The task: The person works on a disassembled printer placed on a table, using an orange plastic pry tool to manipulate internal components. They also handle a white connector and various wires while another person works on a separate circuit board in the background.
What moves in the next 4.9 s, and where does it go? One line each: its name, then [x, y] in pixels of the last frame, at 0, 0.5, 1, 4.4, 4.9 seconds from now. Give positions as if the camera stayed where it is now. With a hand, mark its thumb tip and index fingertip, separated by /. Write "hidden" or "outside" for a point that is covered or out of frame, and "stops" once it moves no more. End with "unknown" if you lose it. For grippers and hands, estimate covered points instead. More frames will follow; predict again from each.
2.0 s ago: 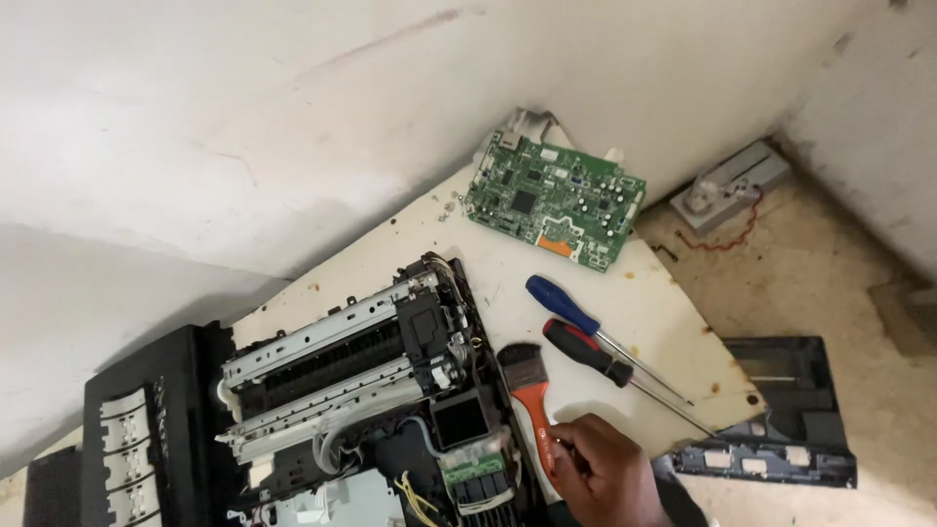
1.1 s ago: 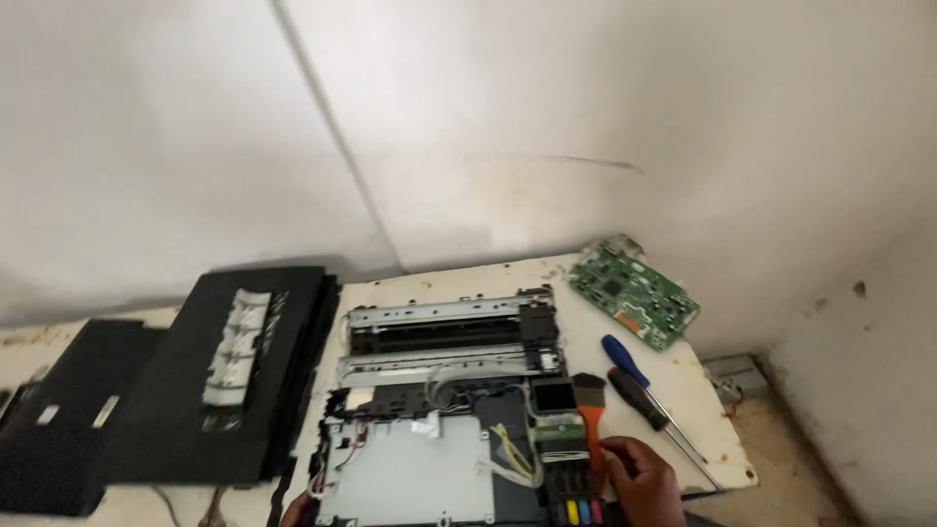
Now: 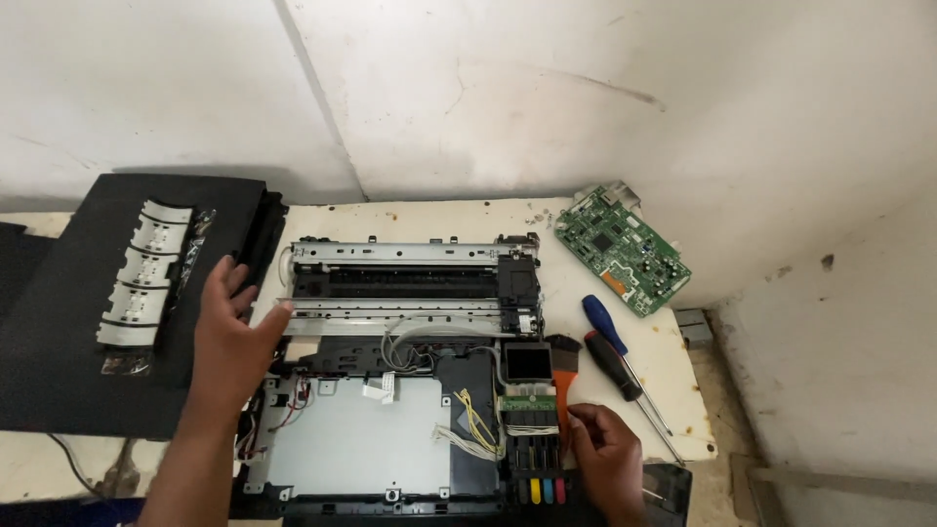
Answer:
orange-handled brush: [564, 382] [561, 380] [564, 381] [554, 365] [554, 365]
left hand: [285, 304]/[225, 258] [439, 351]/[444, 329] [456, 333]/[467, 341] [171, 450]/[239, 391] [172, 447]/[240, 391]

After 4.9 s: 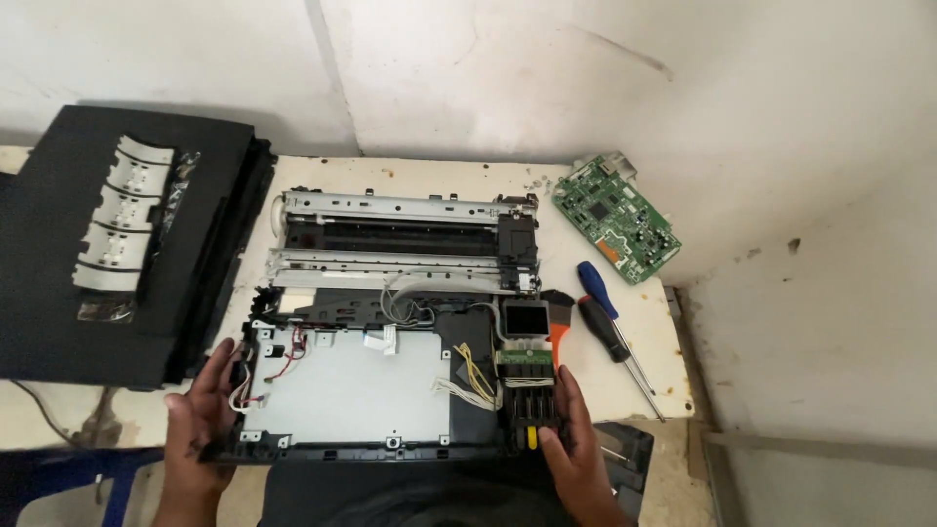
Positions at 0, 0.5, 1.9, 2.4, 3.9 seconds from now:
left hand: [167, 392]/[232, 341] [163, 392]/[229, 346] [173, 392]/[226, 347] [180, 393]/[226, 347] [189, 390]/[233, 352]
right hand: [544, 422]/[564, 369] [526, 419]/[562, 377] [506, 418]/[554, 379] [502, 419]/[565, 369] [520, 408]/[537, 371]

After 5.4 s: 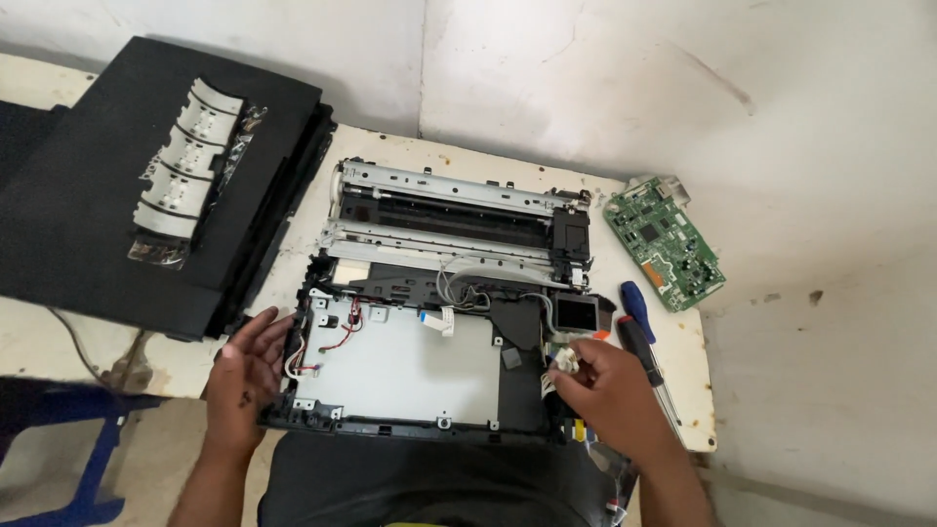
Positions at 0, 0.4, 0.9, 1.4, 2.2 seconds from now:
yellow and white wire bundle with connectors: [561, 365] [578, 367] [585, 371] [583, 373] [579, 358]
small gray square pad: [511, 359] [511, 359] [516, 356] [524, 337] [540, 297]
left hand: [228, 343]/[272, 310] [268, 351]/[265, 330] [527, 375]/[500, 358] [493, 324]/[501, 337] [551, 388]/[549, 381]
right hand: [550, 367]/[564, 378] [557, 374]/[576, 387] [557, 376]/[567, 379] [553, 378]/[579, 389] [560, 366]/[583, 383]

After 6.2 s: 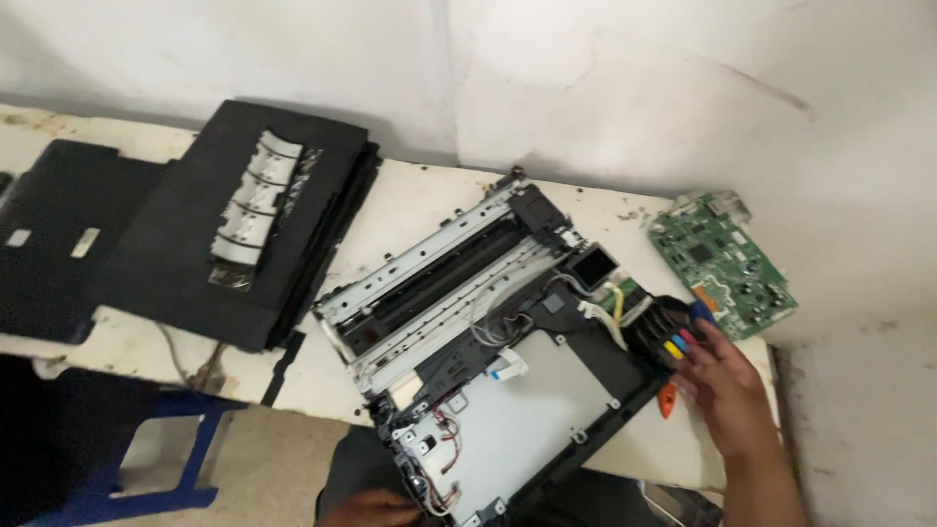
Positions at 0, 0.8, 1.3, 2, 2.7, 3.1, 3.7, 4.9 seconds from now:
disassembled printer chassis: [490, 351] [495, 336] [502, 350] [505, 334] [486, 353] [488, 345] [489, 339] [481, 342]
left hand: [399, 522]/[420, 515] [420, 255]/[394, 248] [403, 282]/[371, 283] [362, 344]/[342, 308] [395, 443]/[318, 417] [401, 441]/[321, 419] stops
right hand: [698, 361]/[701, 323] [580, 418]/[590, 407] [623, 395]/[641, 377] [623, 316]/[632, 301] [601, 385]/[620, 339] [587, 389]/[621, 338] stops

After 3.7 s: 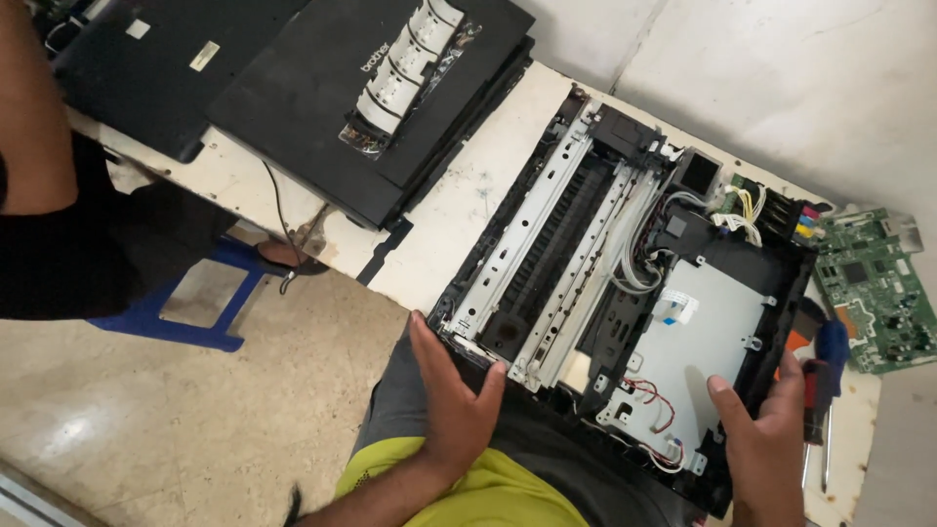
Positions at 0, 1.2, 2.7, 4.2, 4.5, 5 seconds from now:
right hand: [721, 377]/[776, 343] [721, 377]/[773, 339] [721, 379]/[789, 347] [755, 349]/[869, 307] [631, 160]/[670, 112] [607, 151]/[626, 140]

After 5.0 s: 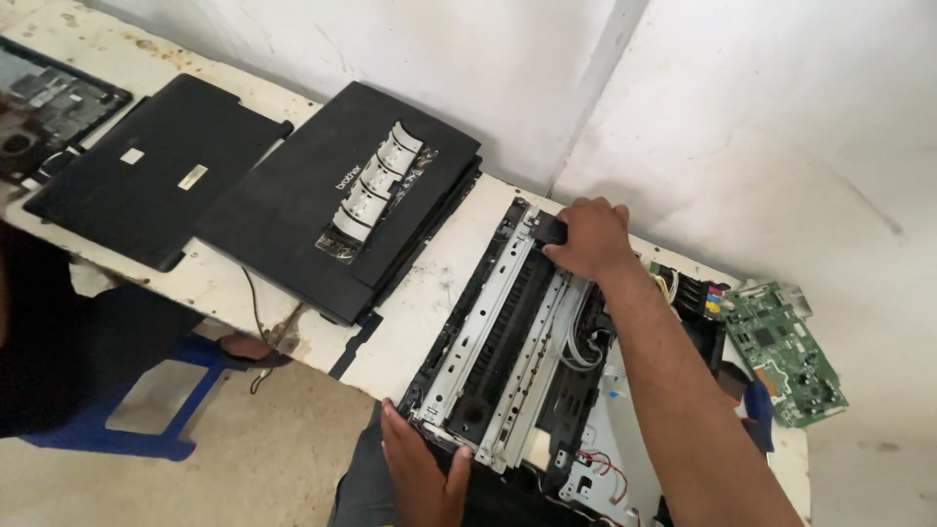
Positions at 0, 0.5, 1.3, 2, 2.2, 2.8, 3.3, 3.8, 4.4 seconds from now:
left hand: [463, 435]/[388, 405] [467, 441]/[389, 406] [443, 459]/[395, 406] [439, 468]/[397, 406] [439, 465]/[399, 402] [441, 464]/[398, 402] [462, 457]/[393, 406] [464, 453]/[394, 402] [453, 467]/[396, 405]
right hand: [547, 250]/[562, 239] [549, 247]/[561, 223] [470, 428]/[474, 423] [447, 427]/[490, 431] [443, 423]/[480, 433] [452, 426]/[488, 432] [474, 424]/[488, 376] [473, 514]/[468, 466] [478, 484]/[477, 473]

